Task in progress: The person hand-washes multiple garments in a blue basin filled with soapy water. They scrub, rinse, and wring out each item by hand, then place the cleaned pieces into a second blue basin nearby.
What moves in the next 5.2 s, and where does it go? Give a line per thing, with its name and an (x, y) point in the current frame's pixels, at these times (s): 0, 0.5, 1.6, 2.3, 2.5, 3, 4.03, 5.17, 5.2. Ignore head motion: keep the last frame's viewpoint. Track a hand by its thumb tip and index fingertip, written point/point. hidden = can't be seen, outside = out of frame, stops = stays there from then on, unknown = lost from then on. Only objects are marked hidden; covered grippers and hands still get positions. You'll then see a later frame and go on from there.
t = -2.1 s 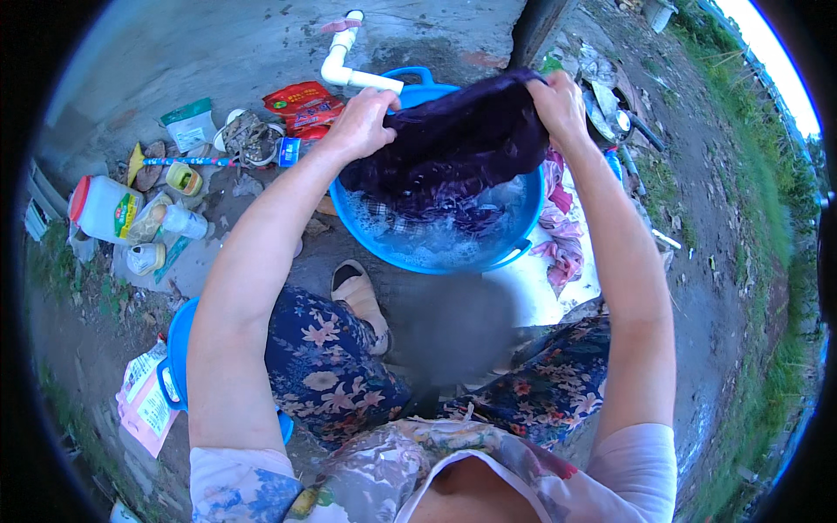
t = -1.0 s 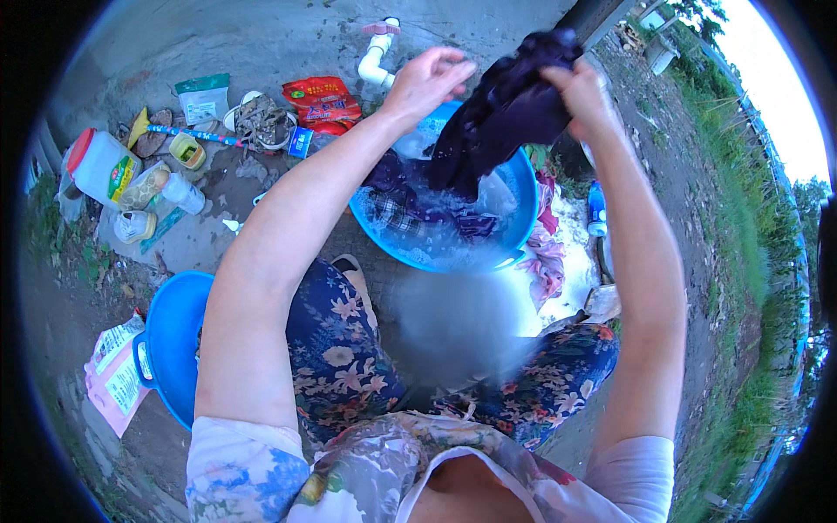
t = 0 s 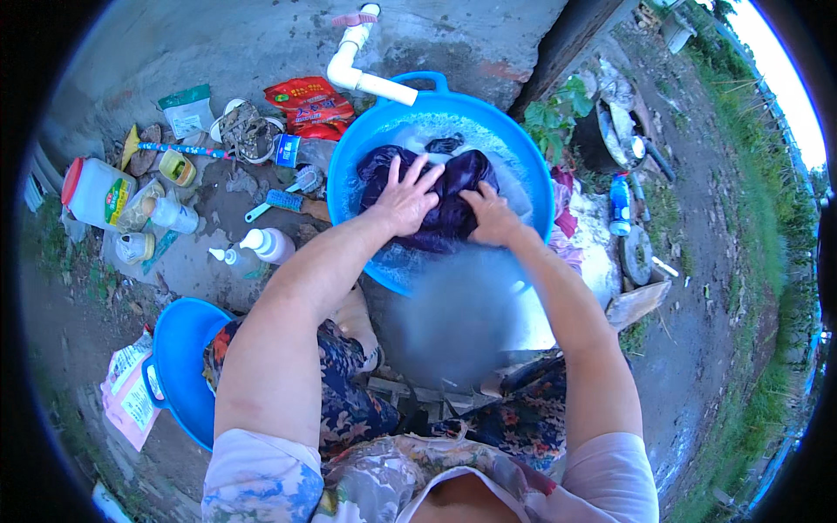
dark purple garment: (441, 196) (427, 233) (476, 131) (471, 168) (450, 175) (485, 184) (450, 152) (467, 142) (465, 143)
left hand: (418, 211)/(425, 206) (441, 206)/(436, 194) (381, 50)/(409, 43) (482, 137)/(450, 110) (472, 160)/(464, 146) (490, 174)/(493, 163) (443, 117)/(434, 105) (420, 111)/(441, 131) (423, 108)/(442, 126)
right hand: (470, 236)/(468, 195) (450, 245)/(455, 239) (495, 161)/(512, 123) (498, 82)/(492, 87) (464, 98)/(449, 98) (475, 108)/(467, 106) (494, 172)/(435, 152) (489, 130)/(521, 110) (481, 133)/(517, 110)

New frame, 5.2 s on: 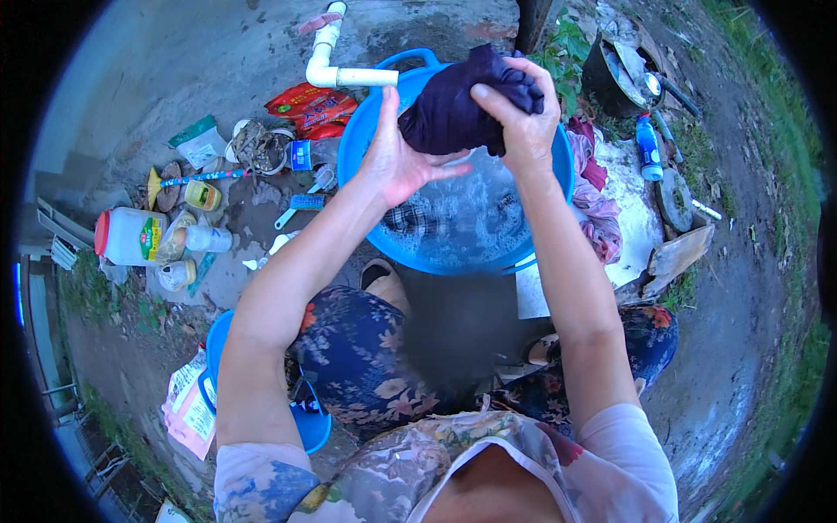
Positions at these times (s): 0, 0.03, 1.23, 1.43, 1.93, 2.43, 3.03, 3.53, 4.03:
dark purple garment: (460, 107) (458, 109) (468, 139) (363, 163) (261, 377) hidden hidden hidden hidden
black and white plaid garment: (411, 217) (411, 217) (411, 217) (439, 215) (496, 211) (467, 184) (470, 220) (449, 197) (453, 202)
left hand: (403, 88)/(437, 102) (406, 85)/(437, 97) (494, 206)/(492, 201) (317, 121)/(311, 117) (233, 371)/(226, 374) (420, 184)/(420, 113) (454, 235)/(465, 206) (436, 201)/(439, 179) (416, 231)/(421, 216)
right hand: (475, 90)/(506, 62) (467, 95)/(500, 63) (455, 137)/(453, 143) (454, 126)/(423, 137) (514, 204)/(515, 190) (550, 55)/(536, 33) (492, 234)/(476, 208) (496, 209)/(497, 198) (494, 189)/(497, 184)

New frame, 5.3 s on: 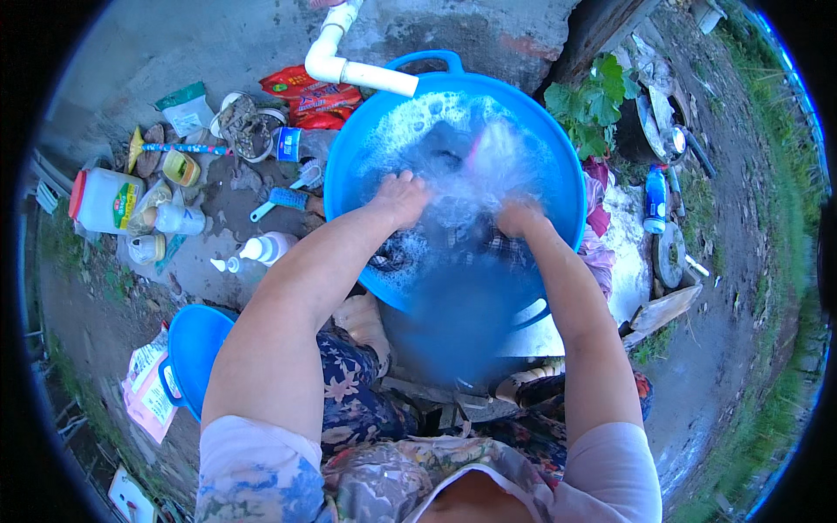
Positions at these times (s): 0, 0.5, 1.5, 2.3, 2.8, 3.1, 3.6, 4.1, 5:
black and white plaid garment: (458, 235) (438, 246) stops
white garment with pink and black print: (487, 154) (459, 149) (500, 170) (426, 180) (486, 206) (480, 171) (500, 183) (516, 197) (514, 186)
left hand: (413, 205)/(433, 190) (444, 119)/(474, 102) (449, 91)/(477, 113) (433, 129)/(472, 152) (519, 209)/(516, 195) (487, 209)/(471, 157) (482, 133)/(485, 136) (535, 202)/(520, 197) (481, 186)/(468, 182)
right hand: (502, 222)/(497, 206) (496, 147)/(502, 135) (544, 125)/(538, 110) (444, 226)/(436, 195) (531, 141)/(518, 128) (477, 155)/(492, 140) (497, 192)/(534, 188) (502, 172)/(476, 167) (552, 185)/(552, 151)

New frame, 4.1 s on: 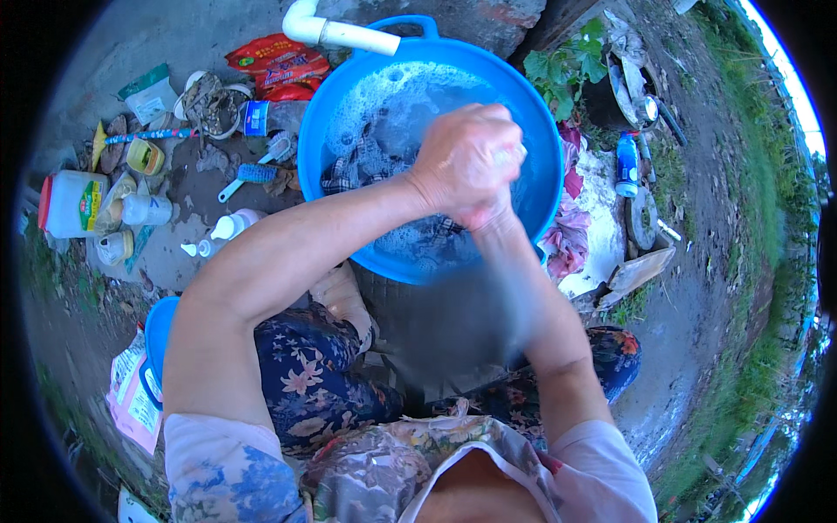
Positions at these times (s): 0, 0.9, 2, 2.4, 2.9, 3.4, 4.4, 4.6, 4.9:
white garment with pink and black print: (504, 157) (497, 149) (525, 116) (463, 152) (478, 139) (490, 90) (473, 165) (462, 157) (472, 141)
left hand: (521, 163)/(506, 158) (461, 150)/(446, 148) (565, 45)/(534, 31) (468, 104)/(448, 94) (443, 63)/(455, 85) (431, 78)/(482, 107) (491, 188)/(491, 163) (457, 186)/(455, 155) (480, 159)/(461, 111)
right hand: (483, 136)/(457, 132) (534, 148)/(533, 116) (532, 76)/(535, 58) (489, 158)/(487, 145) (518, 122)/(519, 108) outside (491, 118)/(488, 110) (465, 133)/(471, 119) (480, 120)/(507, 108)

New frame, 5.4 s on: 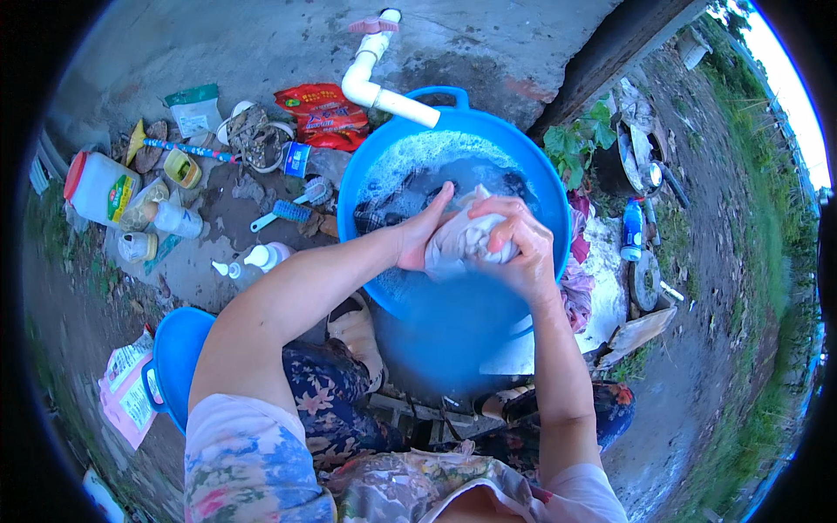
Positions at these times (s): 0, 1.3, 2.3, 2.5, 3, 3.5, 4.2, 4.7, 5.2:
black and white plaid garment: (392, 212) (392, 212) (443, 269) (466, 248) (469, 242) (457, 245) (513, 205) (465, 217) (476, 212)
white garment with pink and black print: (468, 238) (494, 230) (200, 377) (201, 363) stops
left hand: (448, 175)/(489, 217) (507, 293)/(506, 294) (197, 346)/(187, 326) (220, 331)/(208, 312) (427, 279)/(444, 233) (438, 236)/(438, 232) (460, 209)/(466, 192) (434, 211)/(440, 197) (417, 183)/(422, 172)
right hand: (476, 253)/(500, 246) (479, 213)/(485, 222) (464, 265)/(462, 250) (510, 209)/(502, 188) (492, 272)/(487, 246) (472, 276)/(477, 242) (583, 131)/(576, 134) (496, 247)/(491, 234) (542, 205)/(543, 205)

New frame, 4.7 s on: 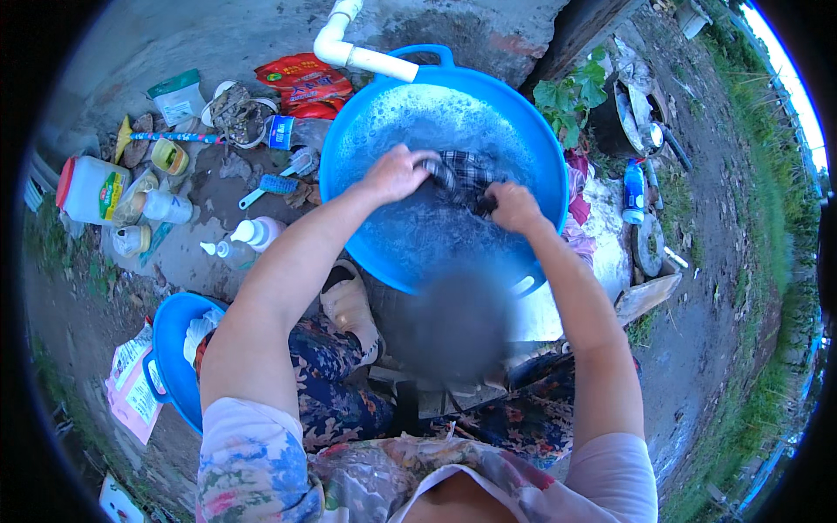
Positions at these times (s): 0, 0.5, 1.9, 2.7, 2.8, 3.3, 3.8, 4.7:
black and white plaid garment: (460, 177) (471, 171) (509, 118) (467, 199) (481, 185) (460, 197) (518, 73) (429, 195)
left hand: (426, 172)/(433, 156) (407, 142)/(411, 131) (441, 64)/(439, 58) (422, 176)/(433, 169) (430, 145)/(440, 133) (457, 198)/(452, 172) (451, 188)/(428, 100) (470, 142)/(476, 111)
right hand: (495, 208)/(489, 194) (542, 162)/(544, 163) (615, 111)/(624, 98) (504, 203)/(506, 187) (526, 177)/(530, 160) (463, 197)/(473, 174) outside (465, 186)/(499, 104)

